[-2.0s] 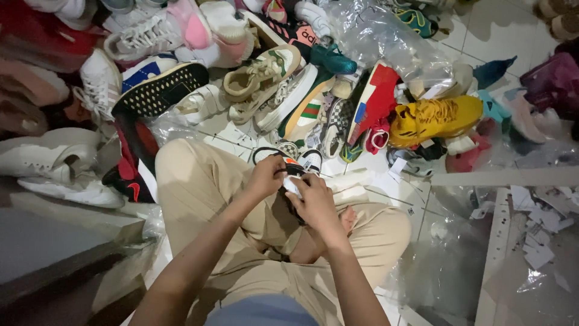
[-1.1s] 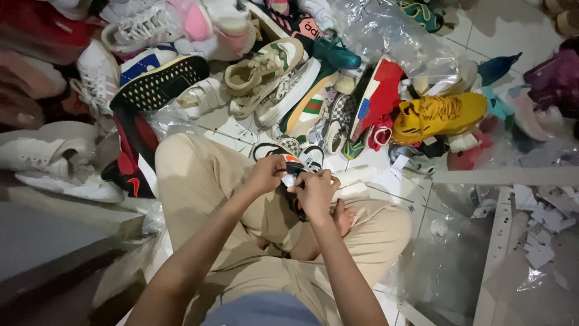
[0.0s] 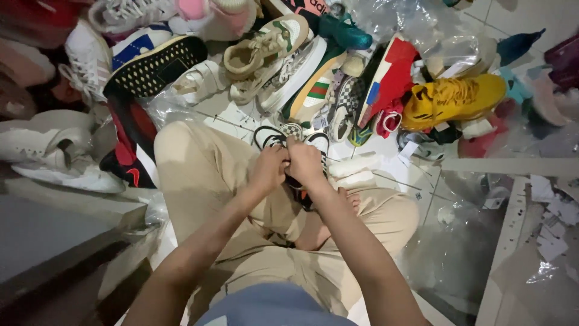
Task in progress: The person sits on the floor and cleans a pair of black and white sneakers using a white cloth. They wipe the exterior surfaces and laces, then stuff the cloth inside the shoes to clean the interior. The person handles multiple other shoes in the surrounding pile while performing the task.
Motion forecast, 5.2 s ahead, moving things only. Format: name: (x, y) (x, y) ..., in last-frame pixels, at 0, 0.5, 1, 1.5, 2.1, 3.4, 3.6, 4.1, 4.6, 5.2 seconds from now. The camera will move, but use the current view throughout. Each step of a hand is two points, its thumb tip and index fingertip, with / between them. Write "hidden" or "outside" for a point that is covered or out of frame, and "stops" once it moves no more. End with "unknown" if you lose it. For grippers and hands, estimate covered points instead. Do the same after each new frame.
black and white sneaker with orange accents: (281, 154) (279, 154) (278, 151) (276, 147) (271, 149) (293, 149) stops
white cloth: (353, 171) (353, 171) (353, 171) (353, 171) (353, 171) (353, 171) (353, 171) (353, 171) (352, 170) (370, 167)
left hand: (287, 164)/(285, 163) (280, 168)/(273, 151) (275, 172)/(272, 148) (276, 162)/(272, 140) (266, 167)/(268, 153) (289, 159)/(291, 155) (289, 160)/(291, 154) (285, 162)/(289, 152) (281, 159)/(283, 153) (283, 161)/(287, 148)
right hand: (291, 166)/(292, 151) (288, 173)/(288, 150) (279, 169)/(278, 170) (280, 161)/(284, 158) (289, 154)/(281, 161) (394, 170)/(396, 158) (386, 171)/(394, 157) (341, 188)/(374, 166) (346, 184)/(365, 177) (368, 176)/(386, 177)

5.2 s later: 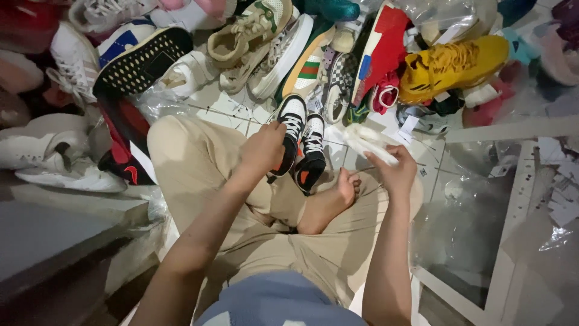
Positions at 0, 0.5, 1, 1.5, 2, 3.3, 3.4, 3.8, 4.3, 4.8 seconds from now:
white cloth: (366, 144) (358, 139) (314, 152) (317, 155) (358, 143) (349, 141) stops
beige sneaker with green trim: (251, 31) (251, 31) (251, 31) (251, 31) (251, 31) (219, 51) (217, 61) (208, 61) (201, 67) (206, 75)
red sneaker with blue sole block: (380, 54) (380, 54) (380, 54) (380, 54) (380, 54) (383, 50) (383, 48) (382, 53) (387, 58) (371, 67)
left hand: (278, 146)/(281, 133) (328, 171)/(309, 117) (331, 154)/(328, 140) (337, 156)/(328, 151) (270, 88)/(261, 74) (225, 80)/(206, 56) (219, 89)/(204, 64) (206, 89)/(185, 59) (186, 85)/(174, 61) (247, 18)/outside
right hand: (367, 154)/(386, 153) (359, 152)/(373, 156) (317, 174)/(337, 146) (314, 192)/(317, 175) (350, 156)/(368, 156) (344, 97)/(359, 83) (344, 99)/(363, 82) (354, 98)/(369, 86) (380, 95)/(395, 80) (342, 128)/(345, 120)

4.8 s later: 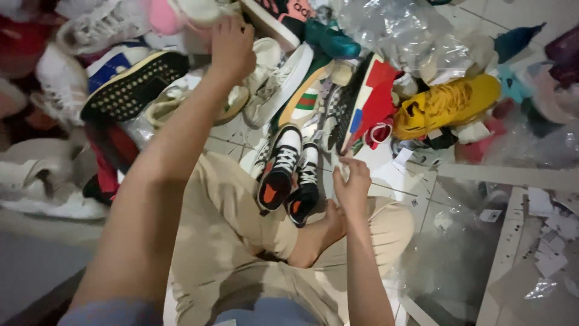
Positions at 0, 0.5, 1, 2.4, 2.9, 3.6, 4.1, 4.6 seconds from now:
crumpled brown paper wad: hidden hidden (283, 19) (361, 200) (341, 210) (307, 210) (290, 205) (286, 195)
left hand: (245, 50)/(247, 26) (243, 48)/(239, 32) (286, 28)/(289, 30) (283, 182)/(296, 171) (282, 183)/(290, 172) (289, 179)/(290, 172) (292, 174)/(294, 171) (288, 177)/(290, 172)
right hand: (338, 167)/(341, 159) (344, 189)/(342, 183) (342, 188)/(337, 182) (354, 196)/(374, 187) (326, 203)/(333, 204) (318, 196)/(315, 205) (283, 208)/(293, 198) (284, 207)/(285, 202)

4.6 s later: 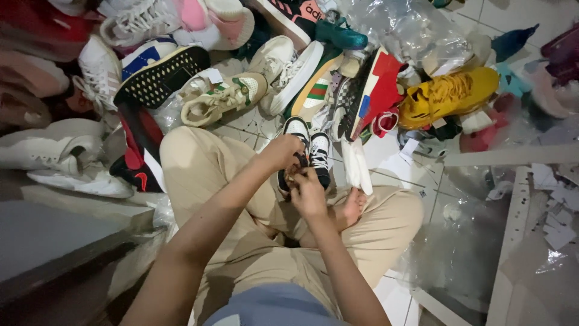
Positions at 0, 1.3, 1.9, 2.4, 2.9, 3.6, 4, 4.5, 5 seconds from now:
left hand: (297, 159)/(299, 155) (296, 176)/(293, 140) (293, 167)/(299, 151) (290, 165)/(298, 149) (289, 169)/(298, 152) (291, 172)/(297, 146) (292, 172)/(280, 145) stops
right hand: (293, 187)/(294, 182) (295, 181)/(302, 141) (301, 170)/(293, 144) (303, 166)/(295, 146) (307, 171)/(297, 143) (298, 173)/(302, 146) (304, 174)/(306, 148) (300, 170)/(306, 151) (342, 130)/(371, 124)

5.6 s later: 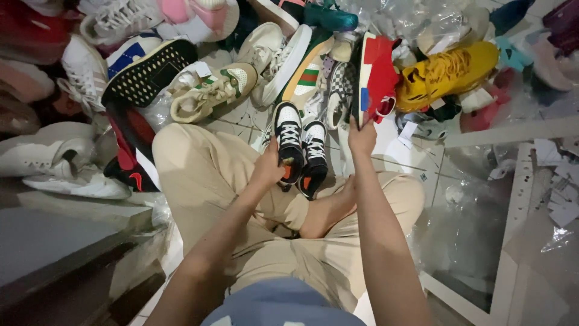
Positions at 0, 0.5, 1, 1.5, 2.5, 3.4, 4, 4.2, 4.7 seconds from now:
black and white sneaker with orange accents: (289, 143) (290, 144) (285, 142) (282, 139) (275, 138) (291, 140) stops
black and white sneaker with orange accents: (313, 159) (313, 159) (313, 159) (313, 159) (308, 149) (315, 156) (320, 142) stops
red sneaker with blue sole block: (375, 79) (376, 108) (373, 122) (369, 123) (365, 128) (365, 128) (363, 120) (362, 120) (373, 131)
left hand: (281, 166)/(274, 135) (283, 165)/(275, 136) (278, 158)/(271, 133) (273, 155)/(266, 130) (276, 159)/(259, 130) (283, 155)/(277, 132) (283, 161)/(276, 139) (282, 162)/(278, 140) (278, 159)/(280, 137)
right hand: (351, 118)/(363, 122) (377, 156)/(393, 143) (389, 167)/(407, 141) (365, 169)/(395, 141) (302, 172)/(320, 145) (318, 177)/(320, 152) (358, 131)/(387, 102) (354, 136)/(378, 116) (390, 149)/(390, 135)

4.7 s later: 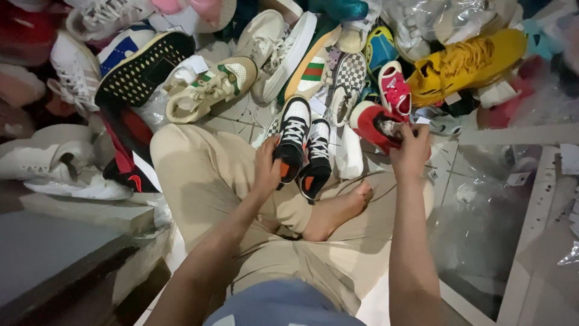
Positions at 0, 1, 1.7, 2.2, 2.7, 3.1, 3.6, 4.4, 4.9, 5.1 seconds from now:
white cloth: (349, 152) (343, 154) (322, 169) (313, 173) (308, 187) (313, 194) (319, 210) (321, 230) (338, 199) (330, 199)
red sneaker with blue sole block: (380, 128) (383, 140) stops
left hand: (278, 158)/(280, 135) (299, 167)/(283, 138) (338, 168)/(316, 139) (342, 178)/(312, 160) (317, 177)/(315, 174) (308, 166)/(306, 174) (326, 192)/(321, 193) (317, 182)/(337, 203) (316, 194)/(320, 176) (335, 230)/(326, 190)
right hand: (398, 146)/(398, 133) (344, 161)/(351, 148) (312, 199)/(352, 159) (322, 203)/(335, 180) (295, 221)/(322, 182) (312, 206)/(336, 191) (311, 228)/(326, 233) (310, 248)/(312, 201) (328, 200)/(345, 198) (324, 197)/(343, 196)

